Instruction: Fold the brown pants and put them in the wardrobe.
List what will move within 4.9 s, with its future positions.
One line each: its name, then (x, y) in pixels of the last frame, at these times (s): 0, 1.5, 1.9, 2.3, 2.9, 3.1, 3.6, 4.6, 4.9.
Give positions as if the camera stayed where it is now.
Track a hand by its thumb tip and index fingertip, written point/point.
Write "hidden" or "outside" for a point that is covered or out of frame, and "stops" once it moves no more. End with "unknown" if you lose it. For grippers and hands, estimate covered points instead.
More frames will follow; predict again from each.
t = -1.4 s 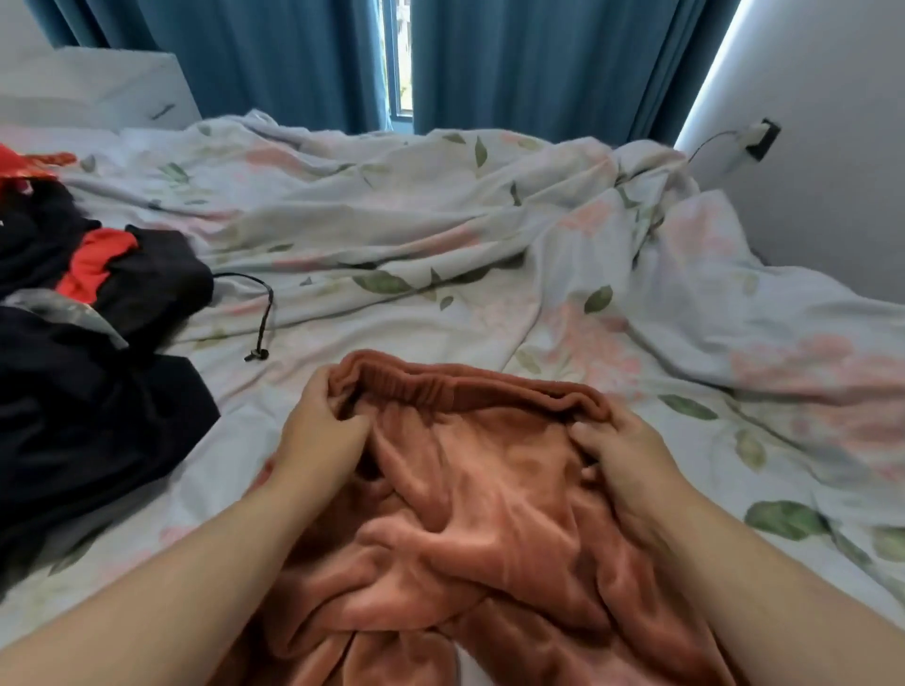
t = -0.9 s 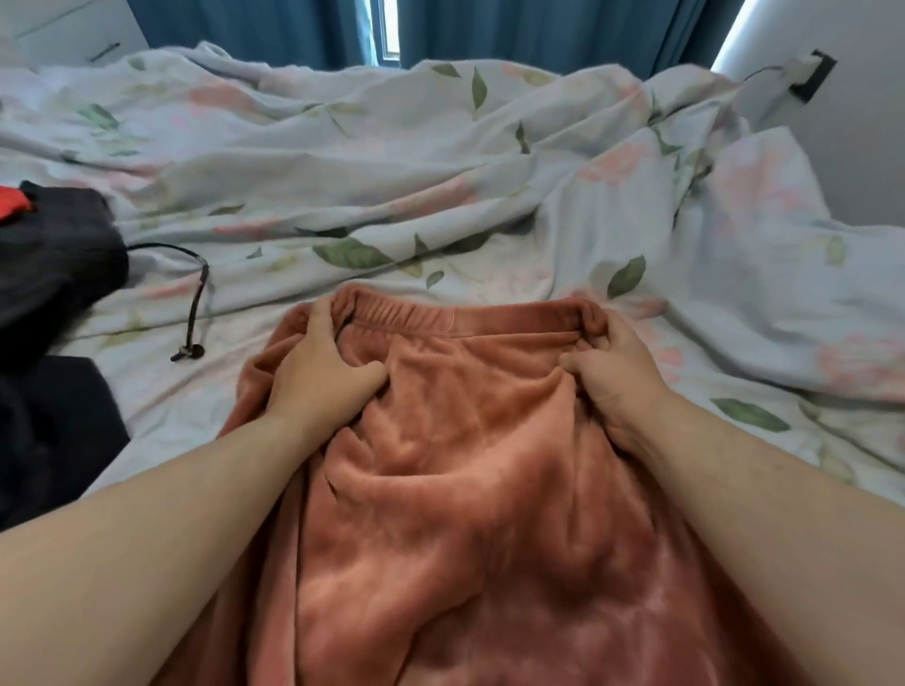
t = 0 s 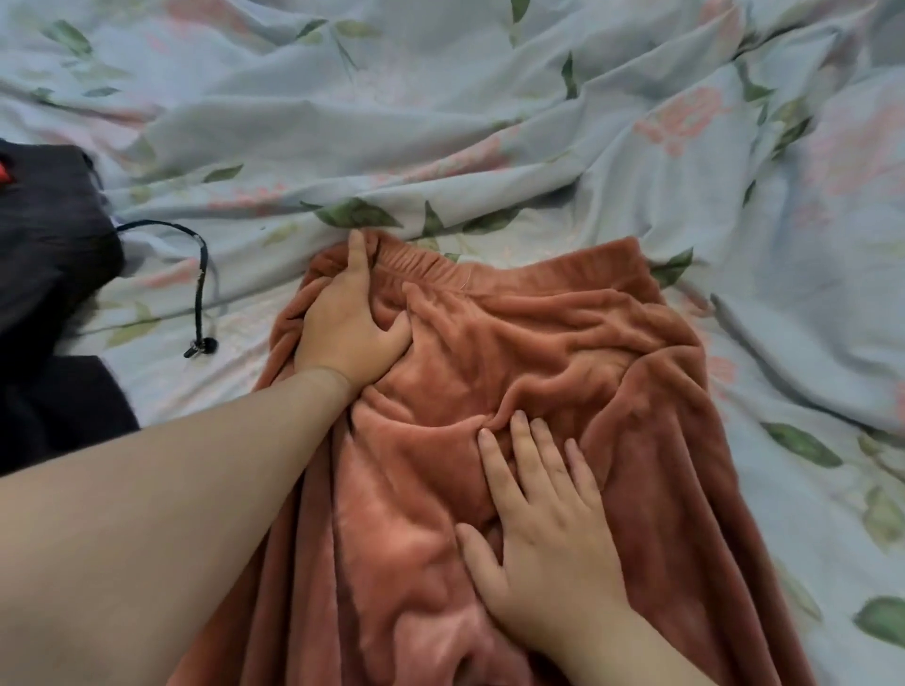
brown fleece pants: (452, 566) outside outside outside outside outside outside hidden outside
left hand: (407, 308)/(346, 226) outside outside outside unknown
right hand: (458, 537)/(482, 439) outside outside outside unknown

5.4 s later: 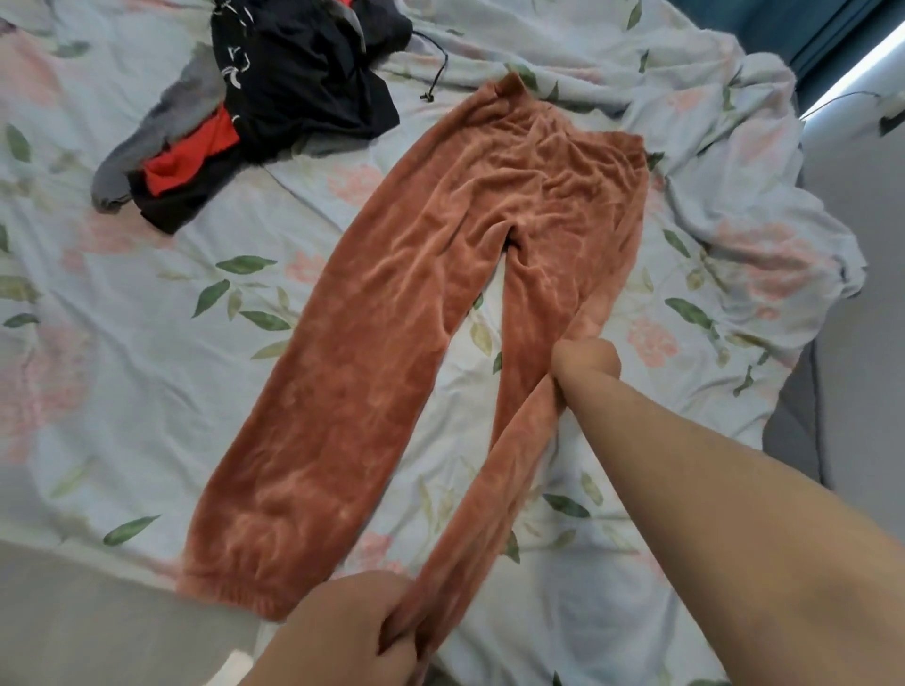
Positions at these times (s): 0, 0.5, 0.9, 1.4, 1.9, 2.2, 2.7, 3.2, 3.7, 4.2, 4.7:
brown fleece pants: (474, 269) (408, 320) (362, 324) (369, 302) (384, 306) (387, 311) (418, 297) (440, 304) (457, 252) (463, 253) (465, 240)
left hand: (417, 598)/(430, 595) (215, 524)/(228, 520) (192, 516)/(191, 509) (184, 519)/(196, 522) (226, 533)/(220, 507) (241, 473)/(223, 446) (403, 285)/(403, 247) (472, 231)/(466, 202) (475, 230)/(463, 206) (510, 115)/(512, 112) (515, 89)/(521, 92)
right hand: (564, 354)/(573, 358) (413, 247)/(428, 249) (319, 260)/(340, 255) (313, 469)/(329, 480) (326, 516)/(354, 513) (355, 494)/(367, 499) (455, 307)/(469, 288) (517, 204)/(534, 193) (541, 202)/(562, 195) (541, 206)/(562, 194) (541, 210)/(559, 202)

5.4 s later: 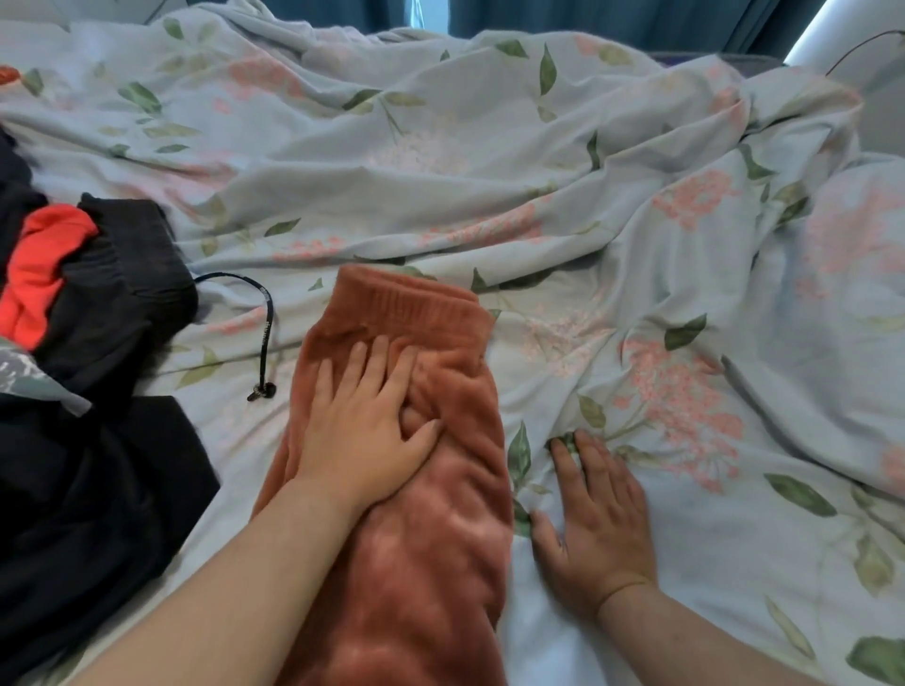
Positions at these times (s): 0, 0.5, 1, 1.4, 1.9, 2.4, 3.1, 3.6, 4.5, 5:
brown fleece pants: (403, 552) (413, 538) (406, 521) (403, 530) (408, 556) (373, 656) outside outside outside hidden
left hand: (441, 413)/(414, 337) (426, 436)/(396, 368) (421, 433)/(392, 363) (423, 433)/(390, 361) (416, 421)/(397, 357) (365, 382)/(380, 380) outside outside unknown
right hand: (536, 516)/(556, 446) (485, 357)/(472, 299) (437, 358)/(421, 347) (464, 313)/(470, 299) (448, 448)/(466, 379) (449, 443)/(465, 385) outside outside unknown

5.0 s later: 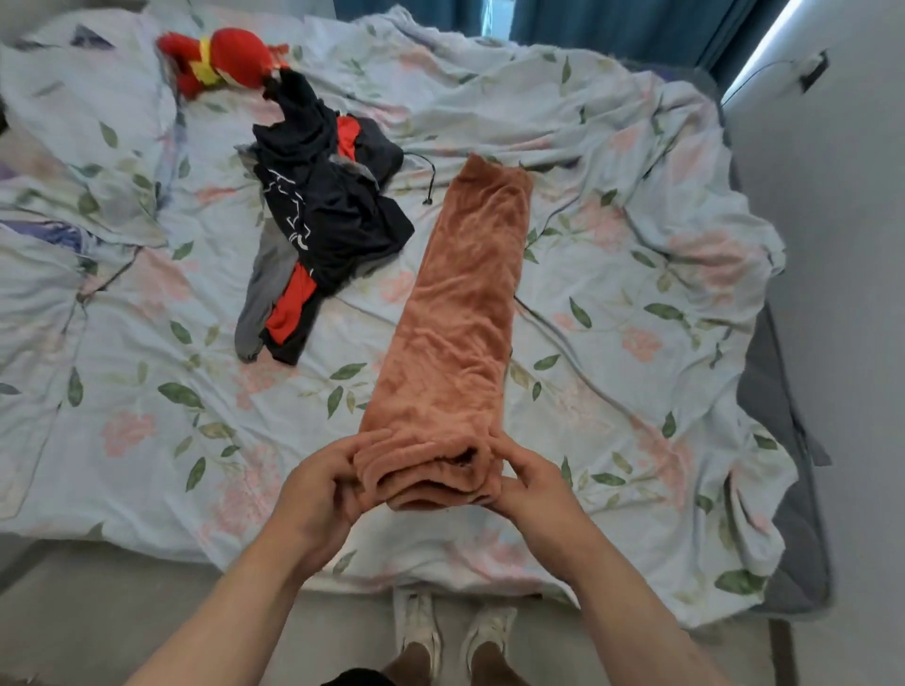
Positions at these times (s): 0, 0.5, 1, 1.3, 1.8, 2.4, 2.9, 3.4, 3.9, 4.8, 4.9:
brown fleece pants: (455, 332) (469, 280) (453, 462) (442, 506) (436, 415) (461, 348) (455, 357) (457, 363) (461, 342) (448, 364) (448, 372)
left hand: (367, 485)/(400, 443) (383, 363)/(365, 389) (413, 453)/(422, 491) (378, 585)/(426, 583) (414, 485)/(420, 440) (450, 332)/(450, 323) (445, 275)/(443, 282) (455, 294)/(451, 280) (456, 294)/(452, 275) (438, 353)/(441, 322) (438, 389)/(439, 354)
right hand: (466, 486)/(456, 443) (508, 375)/(502, 386) (547, 526)/(521, 530) (559, 556)/(524, 551) (498, 414)/(492, 432) (489, 344)/(483, 330) (484, 285)/(484, 290) (480, 293)/(483, 288) (476, 293)/(482, 286) (449, 346)/(453, 320) (447, 374)/(456, 342)

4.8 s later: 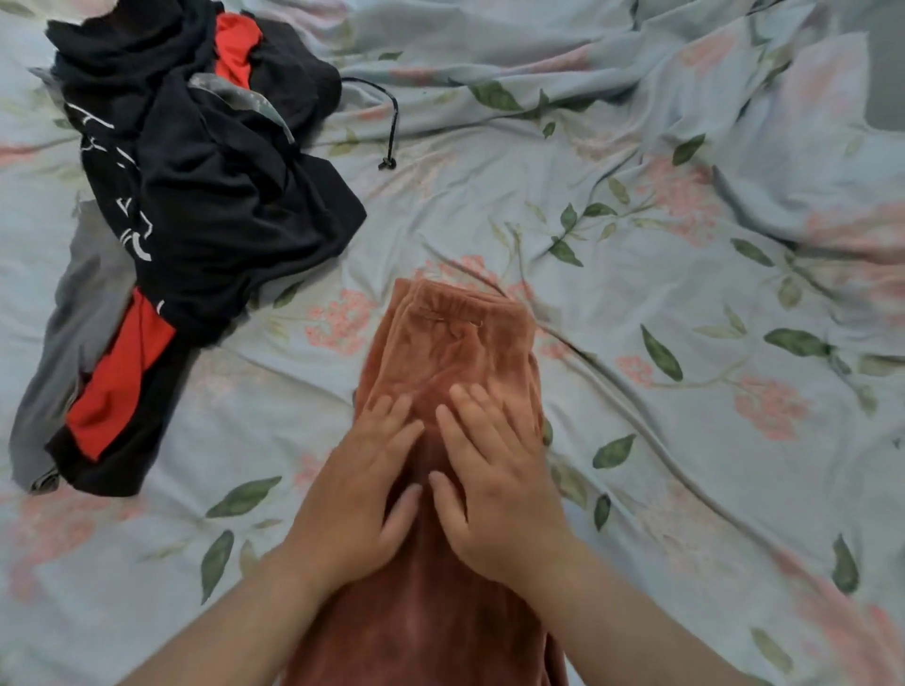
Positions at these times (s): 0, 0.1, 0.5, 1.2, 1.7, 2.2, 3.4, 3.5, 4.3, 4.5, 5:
brown fleece pants: (438, 509) (438, 507) (444, 505) (443, 535) (450, 538) outside (452, 588) (451, 578) (446, 551) (447, 553) (447, 575)
left hand: (416, 480)/(420, 411) (420, 544)/(419, 467) (428, 526)/(412, 454) outside outside outside (448, 577)/(417, 486) (446, 563)/(425, 479) (447, 542)/(418, 465) (446, 545)/(418, 466) (393, 541)/(368, 533)
right hand: (437, 472)/(445, 408) (437, 517)/(452, 441) (447, 502)/(461, 429) outside outside outside (473, 580)/(495, 501) (489, 534)/(512, 466) (485, 526)/(517, 460) (486, 525)/(517, 461) (501, 543)/(529, 500)

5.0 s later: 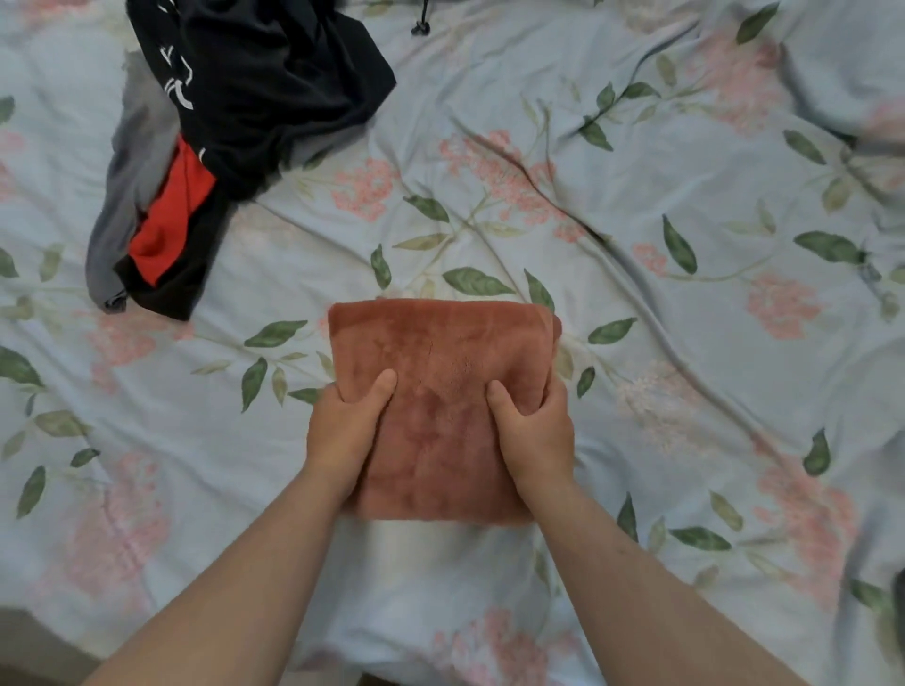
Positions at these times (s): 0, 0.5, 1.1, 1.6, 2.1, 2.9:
brown fleece pants: (441, 407) (389, 554) hidden hidden hidden hidden
left hand: (396, 367)/(377, 371) (312, 541)/(358, 523) unknown
right hand: (490, 381)/(523, 362) (462, 491)/(456, 486) unknown

